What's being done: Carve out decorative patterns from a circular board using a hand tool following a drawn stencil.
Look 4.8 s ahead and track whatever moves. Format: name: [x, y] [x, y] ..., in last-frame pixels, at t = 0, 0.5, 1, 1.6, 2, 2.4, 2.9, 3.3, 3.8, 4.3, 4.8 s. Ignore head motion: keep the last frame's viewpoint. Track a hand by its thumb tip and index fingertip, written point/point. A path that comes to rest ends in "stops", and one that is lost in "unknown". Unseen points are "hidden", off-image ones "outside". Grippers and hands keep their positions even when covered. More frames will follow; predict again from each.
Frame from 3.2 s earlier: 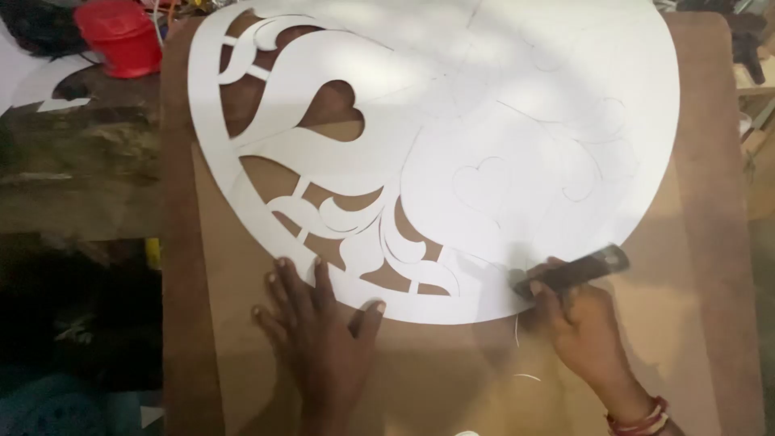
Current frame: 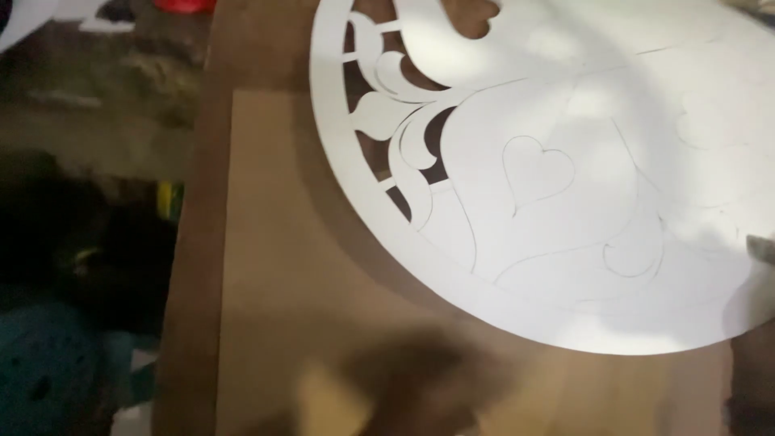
white circular stencil board: [569, 127] [528, 145] [536, 189] [545, 185] stops
flat metal carving knife: hidden hidden [589, 332] [420, 266] [390, 232] [387, 231] [361, 222] [368, 226] [372, 235] [378, 251] [392, 262]
left hand: [368, 352]/[326, 297] [309, 219]/[291, 180] [317, 194]/[308, 152] [338, 286]/[302, 221] [342, 304]/[301, 230] [341, 305]/[302, 231] [344, 305]/[305, 231] stops

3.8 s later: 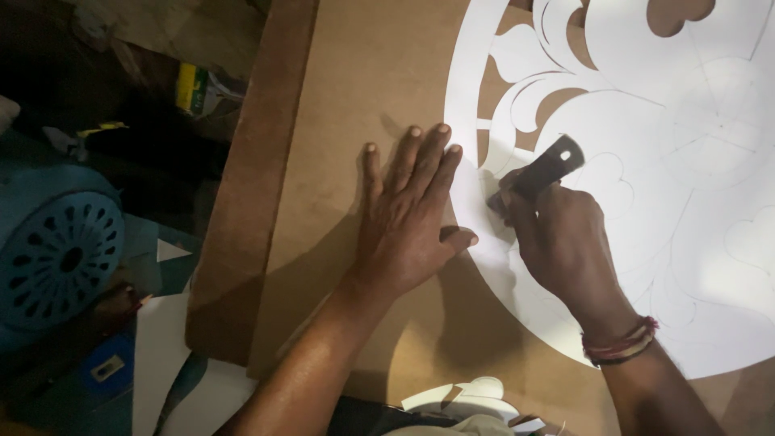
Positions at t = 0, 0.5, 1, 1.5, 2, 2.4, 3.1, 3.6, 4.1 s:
flat metal carving knife: [539, 172] [541, 192] [540, 207] [616, 215] [603, 217] [616, 224] [577, 199] [635, 223] [635, 229]
small white cut-out piece: hidden hidden hidden [508, 189] [508, 189] [516, 191] [498, 158] [492, 151] [488, 226]
left hand: [470, 242]/[454, 150] [470, 243]/[454, 149] [473, 240]/[455, 146] [480, 238]/[459, 145] [479, 238]/[462, 141] [480, 241]/[462, 142] [491, 176]/[471, 128] [501, 184]/[502, 171] [462, 215]/[461, 205]
right hand: [508, 195]/[507, 193] [514, 213]/[513, 206] [518, 233]/[522, 231] [567, 214]/[564, 206] [556, 220]/[552, 211] [576, 221]/[565, 209] [540, 197]/[525, 182] [601, 206]/[590, 192] [604, 211]/[593, 197]

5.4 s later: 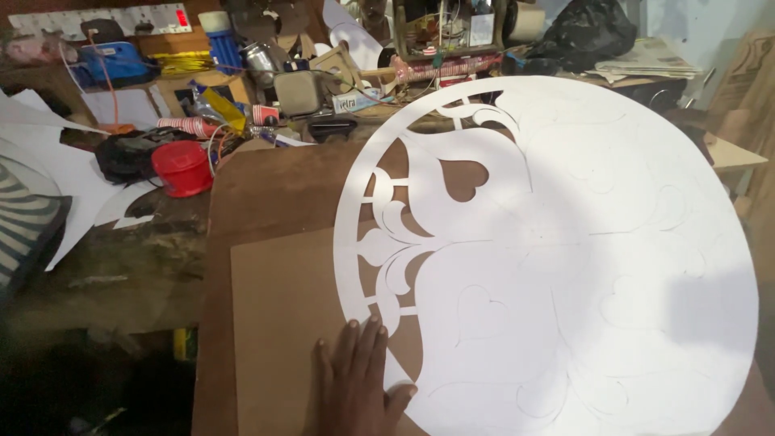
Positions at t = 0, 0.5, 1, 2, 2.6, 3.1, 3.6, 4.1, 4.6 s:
white circular stencil board: [545, 242] [512, 240] [466, 239] [436, 259] [432, 288] [418, 299] [398, 288] [384, 287] [386, 289]
flat metal carving knife: hidden hidden hidden [655, 378] [666, 358] [673, 314] [623, 223] [650, 287] [557, 296]
left hand: [412, 388]/[380, 327] [421, 416]/[387, 353] [428, 435]/[401, 395] outside unknown

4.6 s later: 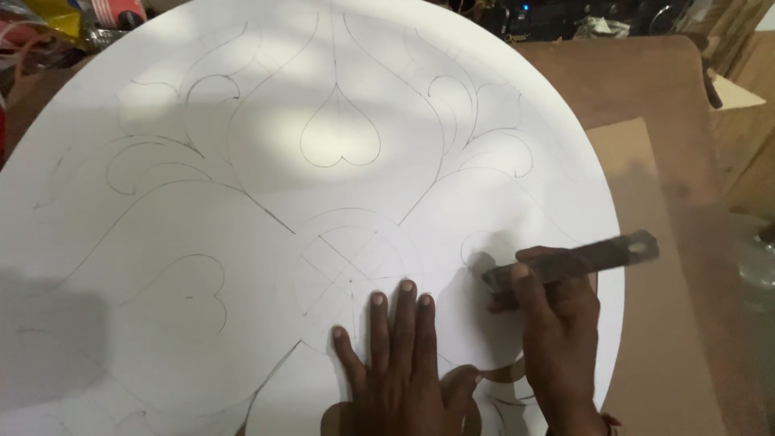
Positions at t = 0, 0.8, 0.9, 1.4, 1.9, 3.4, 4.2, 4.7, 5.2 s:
flat metal carving knife: [572, 262] [551, 256] [550, 256] [545, 257] [540, 251] [529, 258] [511, 265] [512, 279] [535, 266]
left hand: [476, 372]/[419, 297] [478, 360]/[415, 302] [479, 361]/[415, 301] [480, 372]/[415, 306] [480, 374]/[413, 304] [480, 380]/[416, 307] [477, 388]/[416, 308] [476, 392]/[418, 309] [459, 384]/[418, 297]
right hand: [521, 270]/[521, 261] [499, 260]/[504, 251] [499, 260]/[502, 250] [492, 261]/[495, 259] [484, 262]/[484, 265] [485, 288]/[484, 287] [479, 296]/[478, 288] [485, 309]/[484, 302] [494, 298]/[489, 289]

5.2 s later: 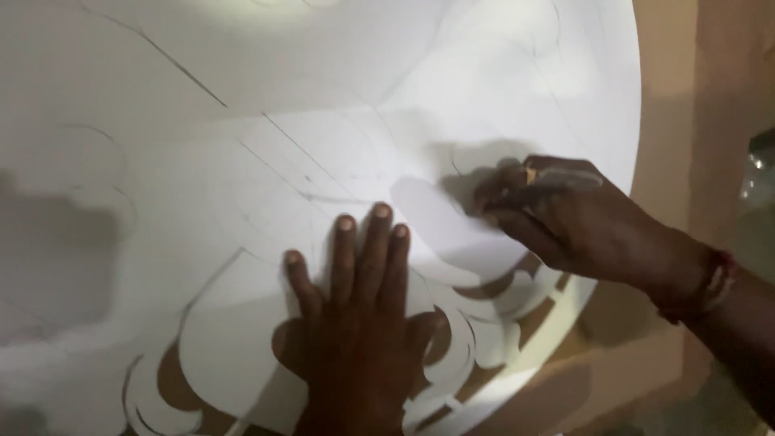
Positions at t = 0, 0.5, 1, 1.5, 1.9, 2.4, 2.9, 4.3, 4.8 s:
white circular stencil board: [303, 194] [296, 168] [314, 158] [426, 164] [403, 177] [393, 198] stops
flat metal carving knife: [545, 185] [606, 138] outside [600, 332] [509, 272] [490, 258] [469, 257] [437, 275] [433, 278]
left hand: [441, 320]/[397, 224] [436, 307]/[396, 240] [349, 334]/[358, 263] [313, 322]/[336, 259] [374, 381]/[317, 295] [375, 381]/[318, 292] [375, 383]/[311, 288] stops
right hand: [490, 224]/[483, 211] [516, 196]/[510, 172] [693, 280]/[667, 253] [530, 326]/[494, 296] [441, 291]/[443, 270] [426, 278]/[429, 261] [409, 285]/[414, 259] [407, 309]/[399, 286] [408, 319]/[399, 294]

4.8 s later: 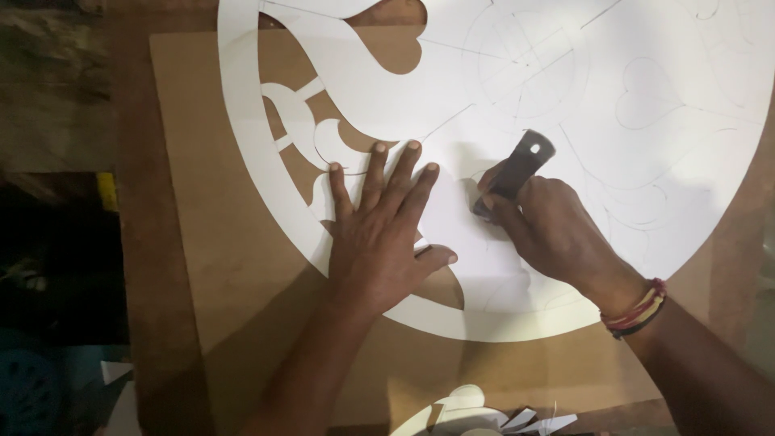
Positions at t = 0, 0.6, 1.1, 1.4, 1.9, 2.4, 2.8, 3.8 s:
white circular stencil board: [511, 97] [511, 97] [511, 97] [511, 97] [511, 97] [511, 97] [529, 99] [526, 93]
flat metal carving knife: [515, 173] [518, 185] [526, 195] [532, 200] [539, 210] [546, 228] [655, 182] [567, 140]
left hand: [451, 260]/[431, 168] [451, 260]/[430, 167] [451, 258]/[431, 166] [453, 258]/[430, 166] [454, 259]/[430, 166] [452, 259]/[428, 169] [431, 249]/[441, 180] [436, 235]/[437, 165]
right hand: [491, 199]/[486, 187] [497, 211]/[492, 202] [504, 219]/[499, 207] [509, 227]/[503, 216] [514, 234]/[509, 217] [513, 246]/[511, 235] [591, 190]/[580, 171] [529, 154]/[516, 141]

